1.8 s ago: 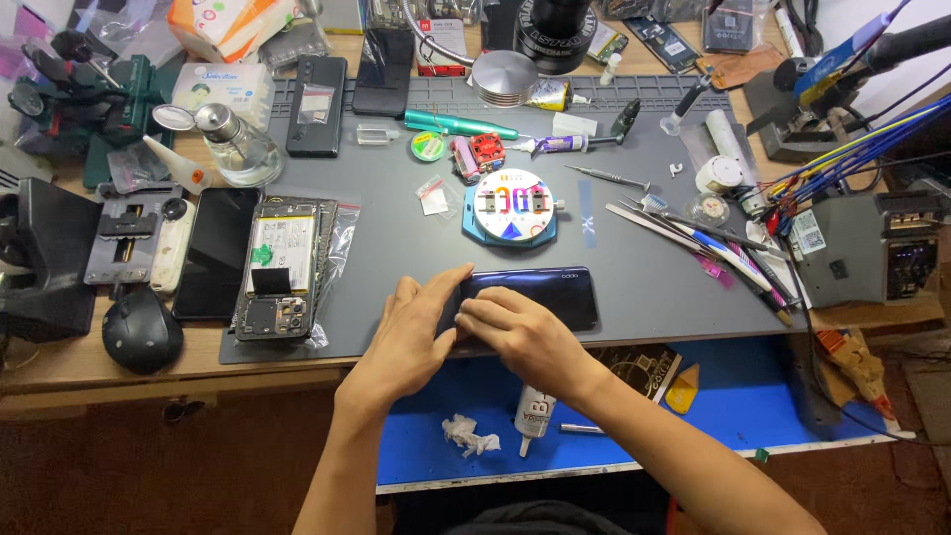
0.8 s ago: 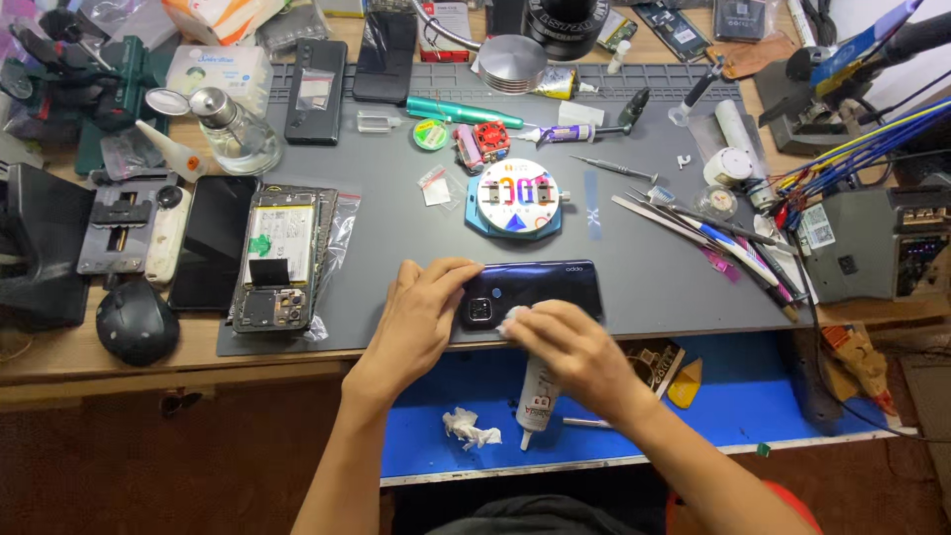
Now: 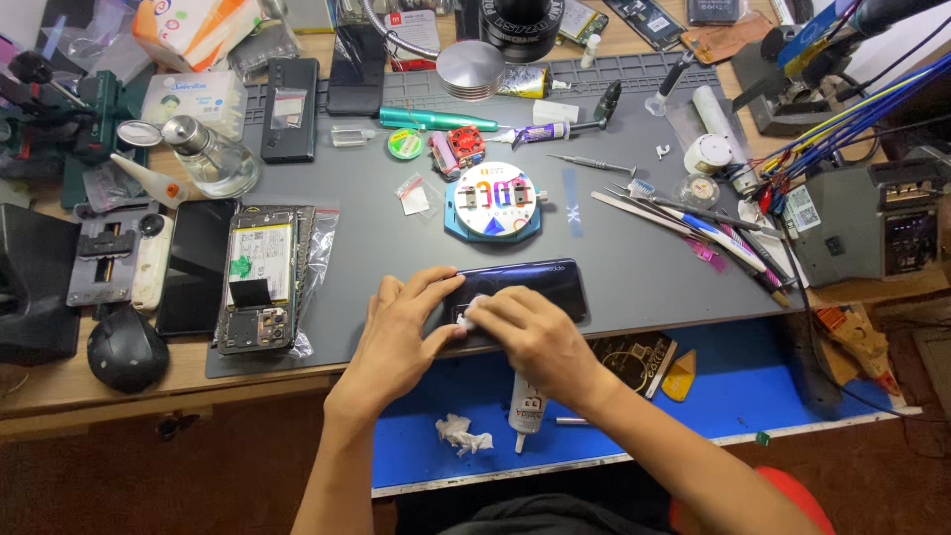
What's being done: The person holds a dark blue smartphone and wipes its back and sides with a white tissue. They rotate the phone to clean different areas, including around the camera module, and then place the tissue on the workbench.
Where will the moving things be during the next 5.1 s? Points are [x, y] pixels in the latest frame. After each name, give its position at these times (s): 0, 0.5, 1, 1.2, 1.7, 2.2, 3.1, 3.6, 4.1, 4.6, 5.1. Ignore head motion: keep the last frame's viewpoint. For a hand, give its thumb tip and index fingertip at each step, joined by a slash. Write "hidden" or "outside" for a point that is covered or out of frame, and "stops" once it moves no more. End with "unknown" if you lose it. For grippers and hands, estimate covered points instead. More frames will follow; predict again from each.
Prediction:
dark blue smartphone: [517, 297] [516, 296] [517, 296] [519, 292] [539, 295] [529, 353] [498, 369] [474, 388] [487, 397] [487, 416] [494, 422]
white cleaning tissue: [470, 315] [569, 281] [628, 300] [654, 291] [660, 300] [608, 335] [524, 291] [560, 299] [555, 311] [522, 384] [549, 335]
left hand: [462, 333]/[465, 286] [464, 335]/[471, 292] [495, 317]/[470, 295] [517, 313]/[513, 244] [535, 313]/[525, 289] [550, 363]/[547, 297] [519, 369]/[524, 327] [466, 307]/[485, 327] [498, 334]/[507, 316] [512, 353]/[522, 309] [519, 363]/[533, 314]
right hand: [488, 318]/[469, 313] [596, 296]/[575, 281] [657, 310]/[638, 295] [665, 305]/[658, 284] [667, 309]/[661, 289] [631, 343]/[627, 319] [547, 303]/[539, 280] [579, 309]/[570, 284] [575, 309]/[558, 292] [565, 391]/[522, 364] [591, 335]/[554, 313]

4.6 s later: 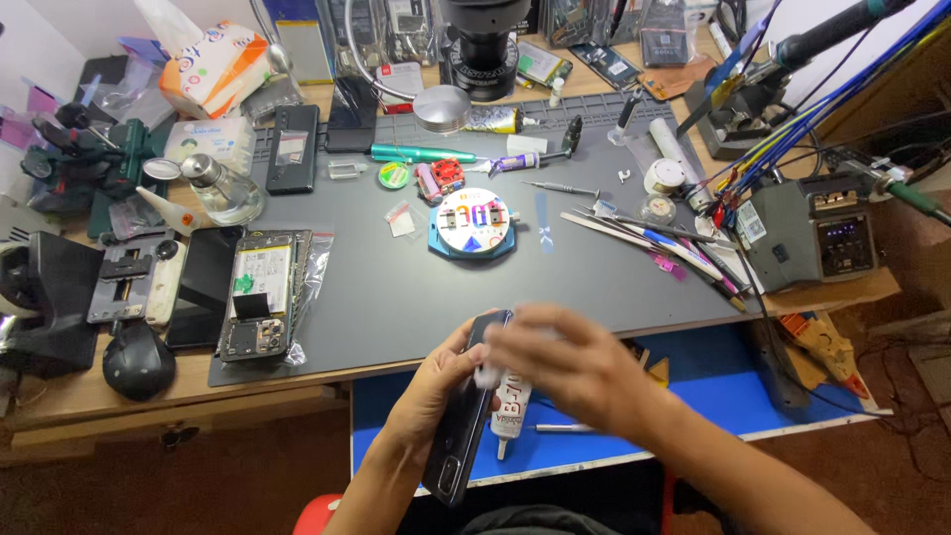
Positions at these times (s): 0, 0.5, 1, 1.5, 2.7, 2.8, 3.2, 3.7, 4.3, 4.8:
dark blue smartphone: [465, 410] [471, 414] [438, 362] [417, 337] [414, 325] [432, 332] [468, 354] [477, 364] [449, 332] [345, 316]
white cleaning tissue: [487, 369] [515, 328] [466, 331] [463, 454] [432, 383] [418, 418] [438, 354] [472, 297] [427, 339] [396, 391]
left hand: [485, 348]/[499, 314] [490, 356]/[508, 318] [438, 314]/[446, 317] [398, 303]/[399, 296] [362, 324]/[450, 303] [363, 317]/[455, 302] [396, 316]/[489, 329] [419, 327]/[505, 313] [381, 311]/[453, 297] [351, 331]/[361, 292]
right hand: [525, 373]/[488, 352] [551, 327]/[519, 309] [496, 327]/[466, 322] [486, 455]/[462, 440] [462, 391]/[429, 381] [442, 425]/[418, 414] [466, 385]/[436, 352] [492, 315]/[469, 289] [455, 349]/[431, 326] [422, 398]/[400, 379]

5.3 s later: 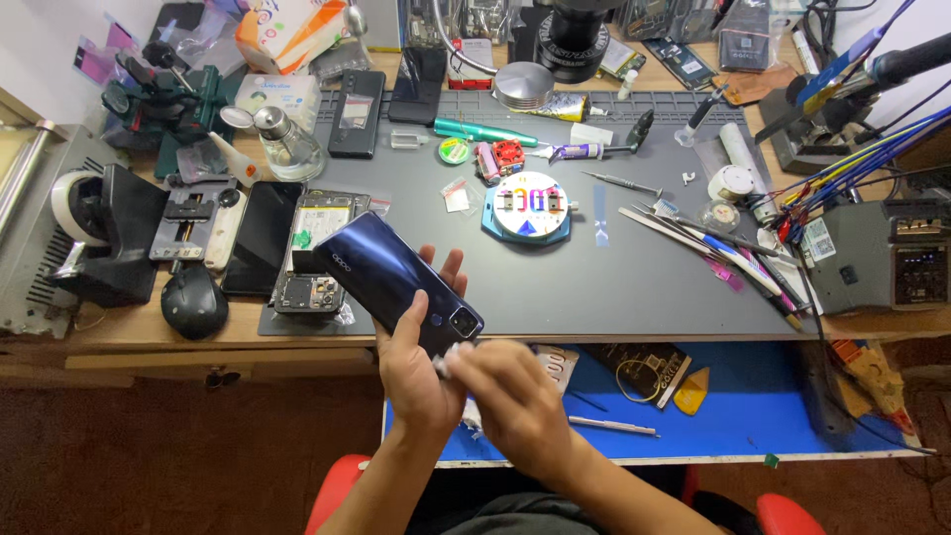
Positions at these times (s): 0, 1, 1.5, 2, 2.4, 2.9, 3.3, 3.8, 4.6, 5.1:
dark blue smartphone: [398, 287] [412, 288] [409, 287] [437, 289] [424, 287] [405, 286] [444, 286] [479, 297] [482, 302] [477, 359]
white cleaning tissue: [450, 360] [456, 345] [488, 335] [483, 333] [473, 323] [505, 336] [480, 323] [463, 370] [533, 324] [537, 374]
left hand: [421, 298]/[403, 259] [447, 313]/[419, 260] [444, 303]/[419, 246] [471, 312]/[445, 255] [457, 312]/[435, 259] [430, 295]/[399, 243] [461, 301]/[463, 254] [440, 284]/[518, 268] [477, 304]/[511, 265] [482, 305]/[483, 296]
right hand: [471, 384]/[452, 360] [477, 355]/[462, 336] [515, 346]/[502, 327] [494, 350]/[490, 328] [480, 340]/[478, 321] [518, 348]/[516, 331] [501, 336]/[490, 316] [484, 390]/[460, 373] [547, 337]/[536, 334] [553, 381]/[542, 375]

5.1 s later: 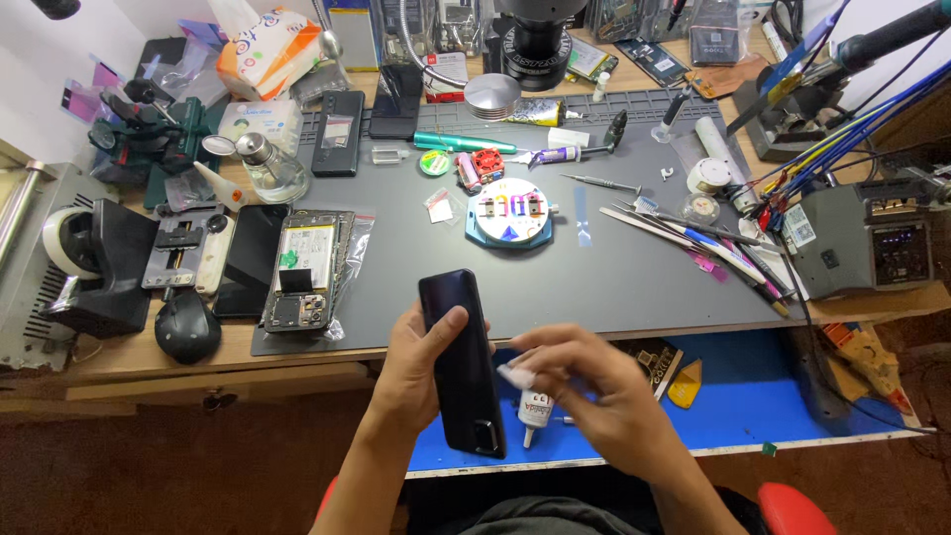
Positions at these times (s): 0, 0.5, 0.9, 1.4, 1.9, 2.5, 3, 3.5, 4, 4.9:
dark blue smartphone: [462, 364] [483, 412] [487, 406] [469, 353] [501, 307] [480, 332] [479, 327] [433, 289] [82, 316] outside
white cleaning tissue: [517, 374] [513, 336] [499, 404] [576, 302] [570, 305] [516, 288] [475, 360] [531, 294] [570, 279] [570, 279]
left hand: [462, 310]/[465, 301] [504, 344]/[518, 323] [504, 340]/[511, 333] [451, 296]/[464, 310] [401, 286]/[462, 287] [487, 330]/[492, 281] [485, 321]/[491, 279] [435, 286]/[437, 286] [91, 314]/[54, 315] outside
right hand: [532, 381]/[521, 375] [544, 343]/[516, 318] [513, 415]/[496, 403] [582, 307]/[571, 298] [581, 313]/[561, 304] [539, 287]/[516, 280] [499, 360]/[469, 355] [551, 298]/[532, 289] [297, 308]/[317, 328] [54, 291]/[80, 295]

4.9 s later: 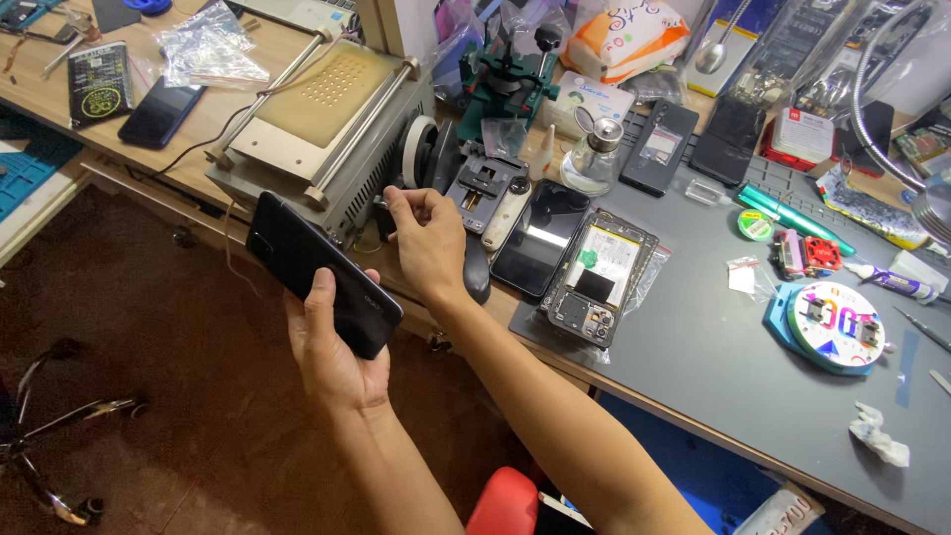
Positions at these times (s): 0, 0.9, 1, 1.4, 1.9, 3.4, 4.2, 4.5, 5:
dark blue smartphone: [322, 275] [363, 262] [380, 263] [481, 263] [681, 349] [723, 386] [744, 334] [785, 424] [699, 382]
left hand: [322, 265]/[313, 263] [354, 276]/[376, 242] [371, 274]/[392, 244] [484, 284]/[489, 260] [712, 389]/[668, 293] [734, 420]/[726, 361] [630, 330]/[773, 376] [752, 392]/[749, 357] [665, 337]/[684, 342]
right hand: [389, 191]/[393, 201] [400, 237]/[409, 236] [408, 238]/[419, 234] [640, 278]/[643, 261] [823, 429]/[828, 400] [749, 429]/[746, 395] [779, 375]/[772, 339] [834, 366]/[850, 309] [730, 432]/[730, 403]

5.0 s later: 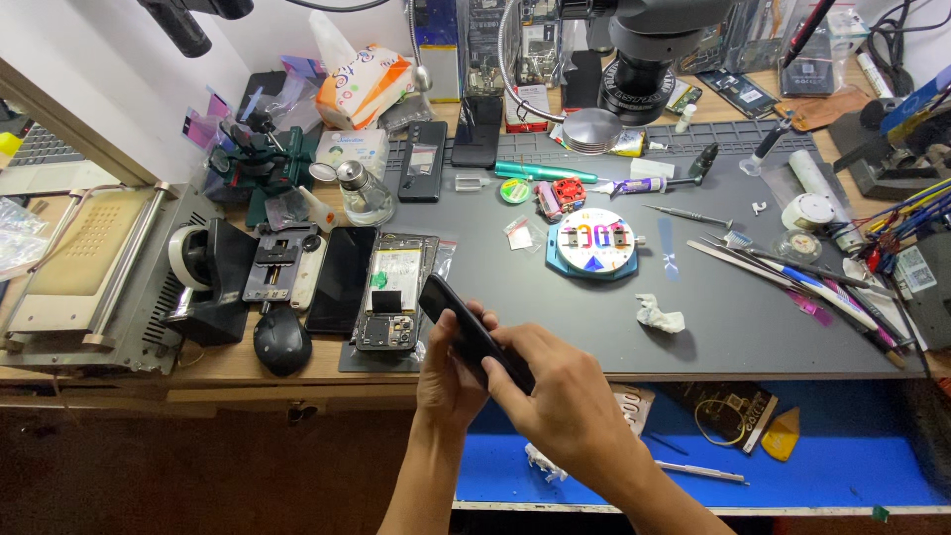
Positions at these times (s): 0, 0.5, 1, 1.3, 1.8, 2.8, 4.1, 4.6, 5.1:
dark blue smartphone: [475, 339] [459, 338] [386, 336] [170, 419] [92, 477] [268, 367] [494, 372] stops
left hand: [447, 314]/[472, 309] [439, 323]/[453, 324] [390, 305]/[396, 300] [100, 413]/[129, 405] [13, 485]/[52, 465] [227, 340]/[259, 337] [501, 339]/[501, 321] [516, 350]/[510, 321] [514, 344]/[505, 315]
right hand: [488, 369]/[489, 345] [457, 373]/[477, 347] [397, 320]/[418, 346] [236, 323]/[254, 324] [177, 286]/[190, 300] [287, 273]/[288, 260] [560, 360]/[537, 240] [528, 357]/[542, 325] [534, 344]/[529, 337]

